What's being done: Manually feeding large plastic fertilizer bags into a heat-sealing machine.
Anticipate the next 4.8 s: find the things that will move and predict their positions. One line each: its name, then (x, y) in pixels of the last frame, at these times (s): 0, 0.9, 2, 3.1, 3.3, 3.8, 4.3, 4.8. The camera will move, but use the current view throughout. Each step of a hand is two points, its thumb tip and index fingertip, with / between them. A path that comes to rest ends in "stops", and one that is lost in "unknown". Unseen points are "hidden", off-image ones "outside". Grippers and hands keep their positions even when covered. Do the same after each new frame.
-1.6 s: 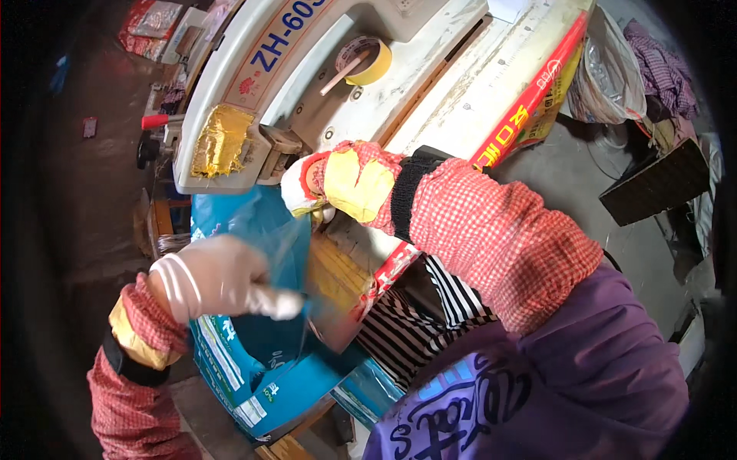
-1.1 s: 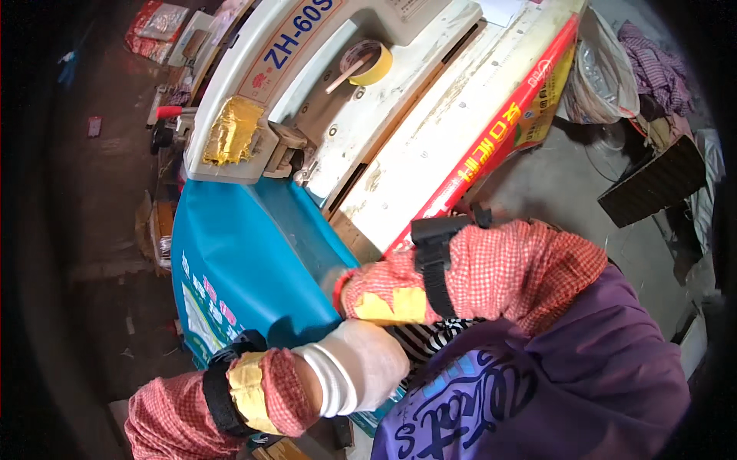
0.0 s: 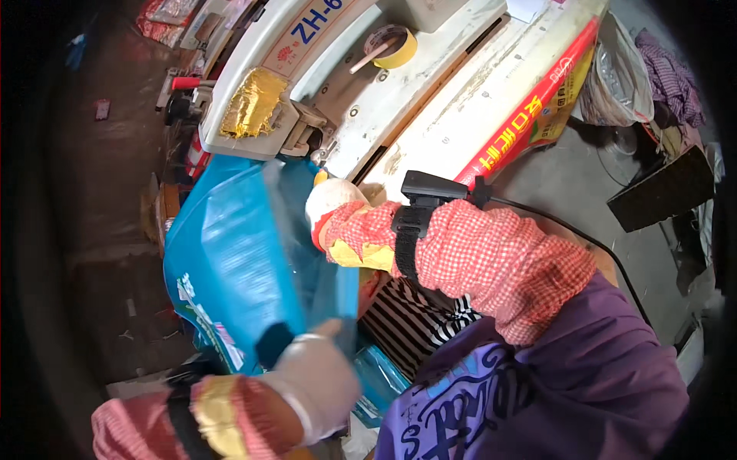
teal fertilizer bag with clear liner: (238, 264) (249, 243) (218, 176) (211, 209) (184, 244) (223, 276) (229, 256) (237, 283)
left hand: (326, 400)/(315, 398) (393, 357)/(381, 360) (290, 260)/(291, 228) (300, 244)/(300, 245) (160, 344)/(156, 326) (234, 301)/(221, 290) (225, 302)/(224, 296) (242, 360)/(246, 356)
right hand: (325, 218)/(327, 200) (311, 200)/(319, 202) (328, 216)/(335, 213) (328, 207)/(307, 188) (288, 225)/(289, 222) (259, 274)/(256, 253) (316, 287)/(319, 275) (417, 204)/(407, 189)

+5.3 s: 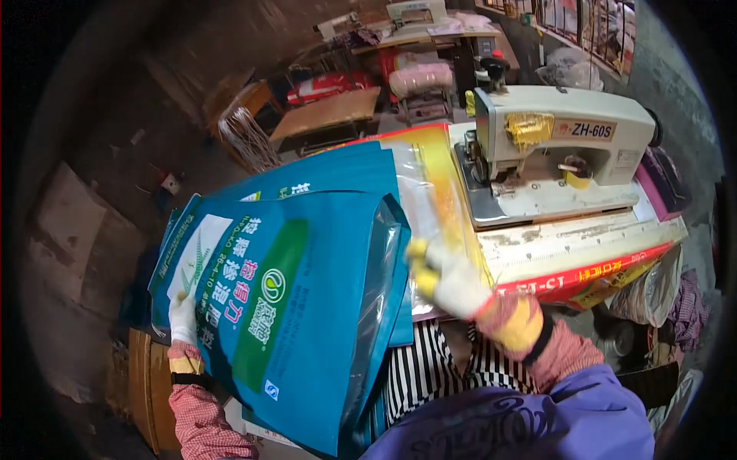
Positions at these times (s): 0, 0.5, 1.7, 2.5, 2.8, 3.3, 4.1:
teal fertilizer bag with clear liner: (271, 301) (265, 278) (310, 322) (223, 394) (251, 416) (294, 396) (299, 388)
left hand: (191, 295)/(189, 293) (391, 216)/(375, 232) (347, 435)/(325, 423) outside outside (338, 459)/(343, 459) (344, 379)/(340, 383)
right hand: (410, 283)/(408, 260) (423, 275)/(417, 261) (427, 259)/(419, 239) (275, 348)/(271, 340) (307, 360)/(316, 359) (356, 333)/(361, 337) (386, 360)/(379, 357)

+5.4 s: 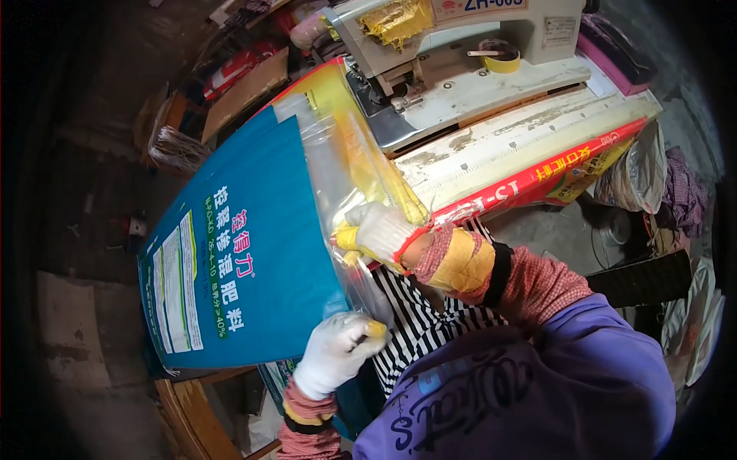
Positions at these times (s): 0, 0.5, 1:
teal fertilizer bag with clear liner: (233, 264) (232, 243) (221, 253)
left hand: (367, 336)/(369, 324) (245, 271)/(241, 272) (178, 307)/(171, 311)
right hand: (333, 240)/(338, 242) (338, 249)/(355, 245) (259, 218)/(262, 214)

